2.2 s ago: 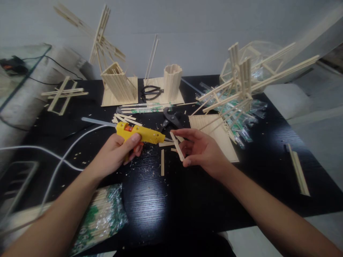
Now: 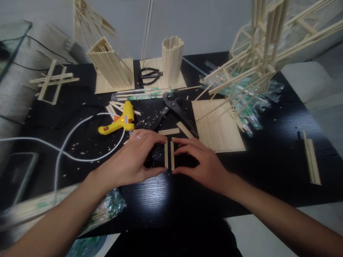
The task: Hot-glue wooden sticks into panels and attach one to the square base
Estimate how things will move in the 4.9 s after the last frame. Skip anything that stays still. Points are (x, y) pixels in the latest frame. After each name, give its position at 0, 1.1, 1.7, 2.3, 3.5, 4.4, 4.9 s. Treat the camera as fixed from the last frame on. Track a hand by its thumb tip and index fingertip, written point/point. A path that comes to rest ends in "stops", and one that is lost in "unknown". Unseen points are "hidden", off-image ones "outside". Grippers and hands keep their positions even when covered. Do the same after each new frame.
short wooden stick piece: (166, 153) (169, 157) (171, 158) stops
left hand: (164, 167)/(166, 143) (166, 170)/(166, 146) (170, 169)/(171, 151) (170, 169)/(171, 156) (171, 169)/(177, 156) stops

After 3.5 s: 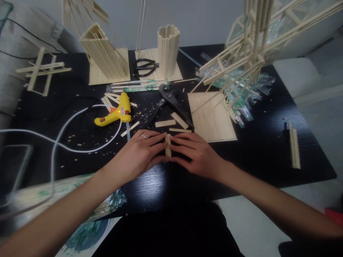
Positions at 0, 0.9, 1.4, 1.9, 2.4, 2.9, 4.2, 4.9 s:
short wooden stick piece: (169, 146) (170, 147) (170, 147) (169, 147) (170, 147) (169, 147) (169, 148) (152, 123)
short wooden stick piece: (167, 146) (167, 147) (167, 147) (167, 147) (167, 147) (167, 147) (166, 148) (151, 121)
left hand: (168, 158)/(173, 146) (167, 158)/(171, 144) (167, 157)/(171, 144) (168, 157)/(171, 146) (168, 157)/(171, 145) (167, 157)/(169, 145) (167, 159)/(169, 140) (146, 123)/(149, 119)
right hand: (173, 157)/(165, 148) (172, 157)/(169, 150) (173, 157)/(168, 152) (172, 156)/(169, 152) (172, 157)/(168, 152) (171, 157)/(170, 142) (173, 155)/(173, 137) (174, 152)/(169, 150)

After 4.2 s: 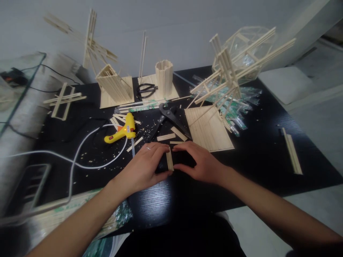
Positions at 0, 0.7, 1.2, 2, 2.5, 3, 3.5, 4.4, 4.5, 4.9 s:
short wooden stick piece: (170, 160) (154, 138) (146, 135) (144, 135) (145, 134) (145, 134) (143, 134) (165, 151) (172, 160) (174, 161)
short wooden stick piece: (168, 160) (153, 137) (146, 132) (144, 132) (145, 132) (144, 132) (143, 132) (163, 152) (169, 160) (171, 161)
left hand: (170, 171)/(171, 152) (149, 139)/(151, 135) (136, 130)/(149, 132) (132, 128)/(148, 131) (134, 129)/(150, 134) (135, 129)/(149, 133) (134, 129)/(148, 133) (165, 164)/(159, 141) (170, 175)/(169, 149) (173, 177)/(176, 147)
right hand: (175, 167)/(174, 150) (175, 163)/(171, 162) (172, 180)/(170, 176) (171, 180)/(170, 175) (173, 179)/(169, 173) (170, 179)/(165, 170) (172, 176)/(173, 177) (175, 157)/(172, 156) (171, 159)/(170, 164) (169, 164)/(173, 168)

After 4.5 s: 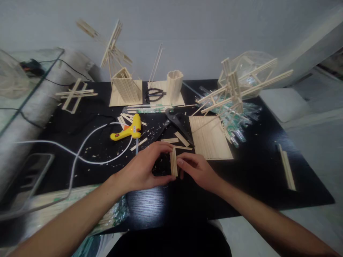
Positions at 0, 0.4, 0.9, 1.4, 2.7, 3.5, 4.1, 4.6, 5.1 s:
short wooden stick piece: (175, 162) (176, 164) (175, 163) (175, 164) (170, 156) (165, 149) (168, 153) (170, 161) (166, 166)
short wooden stick piece: (173, 162) (174, 164) (173, 163) (173, 164) (167, 156) (163, 150) (166, 153) (168, 161) (164, 166)
left hand: (172, 177)/(174, 152) (173, 179)/(180, 150) (171, 175)/(178, 148) (171, 175)/(178, 150) (169, 168)/(172, 142) (166, 162)/(162, 134) (166, 166)/(167, 140) (168, 175)/(173, 148) (164, 152)/(161, 156)
right hand: (175, 162)/(173, 167) (172, 166)/(175, 170) (171, 166)/(174, 176) (170, 167)/(175, 175) (193, 143)/(197, 159) (173, 142)/(174, 142) (161, 163)/(165, 163) (165, 155)/(165, 157) (160, 161)/(161, 166)

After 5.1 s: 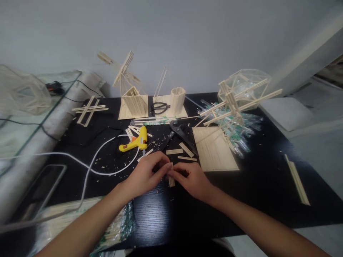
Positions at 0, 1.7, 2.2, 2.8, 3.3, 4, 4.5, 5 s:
yellow hot glue gun: (139, 140) (139, 140) (139, 140) (139, 140) (139, 140) (140, 140) (146, 145) (97, 133)
short wooden stick piece: (171, 178) (168, 162) (168, 162) (188, 146) (186, 171) stops
short wooden stick piece: (170, 178) (166, 162) (167, 162) (186, 146) (185, 172) stops
right hand: (166, 173)/(167, 178) (165, 168)/(169, 175) (165, 168)/(169, 175) (183, 148)/(190, 131) (181, 155)/(180, 157) (186, 158)/(182, 157) (185, 157)/(181, 158) (171, 151)/(168, 152)

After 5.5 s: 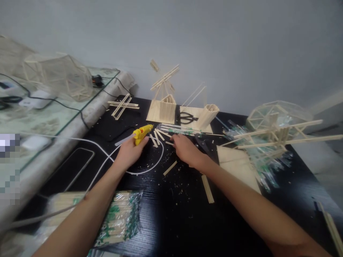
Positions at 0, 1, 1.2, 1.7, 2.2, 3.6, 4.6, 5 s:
yellow hot glue gun: (141, 133) (131, 132) (133, 133) (157, 134) (177, 144) (165, 146) (165, 146) (163, 143)
bunch of short wooden sticks: (158, 136) (156, 133) (163, 137) (212, 170) (201, 181) (205, 174) (197, 187) (197, 187)
single short wooden stick: (170, 168) (170, 168) (170, 168) (170, 168) (170, 168) (176, 163) (190, 184) (190, 185)
left hand: (148, 138)/(144, 141) (138, 144)/(135, 141) (138, 144)/(136, 140) (159, 137)/(156, 135) (169, 148)/(167, 144) (176, 164)/(171, 165) (191, 168)/(185, 176) (154, 147)/(155, 140)
right hand: (178, 144)/(171, 143) (160, 138)/(159, 137) (169, 142)/(166, 141) (208, 165)/(213, 175) (200, 182)/(203, 190) (202, 178)/(201, 174) (207, 180)/(203, 175) (207, 180)/(202, 176)

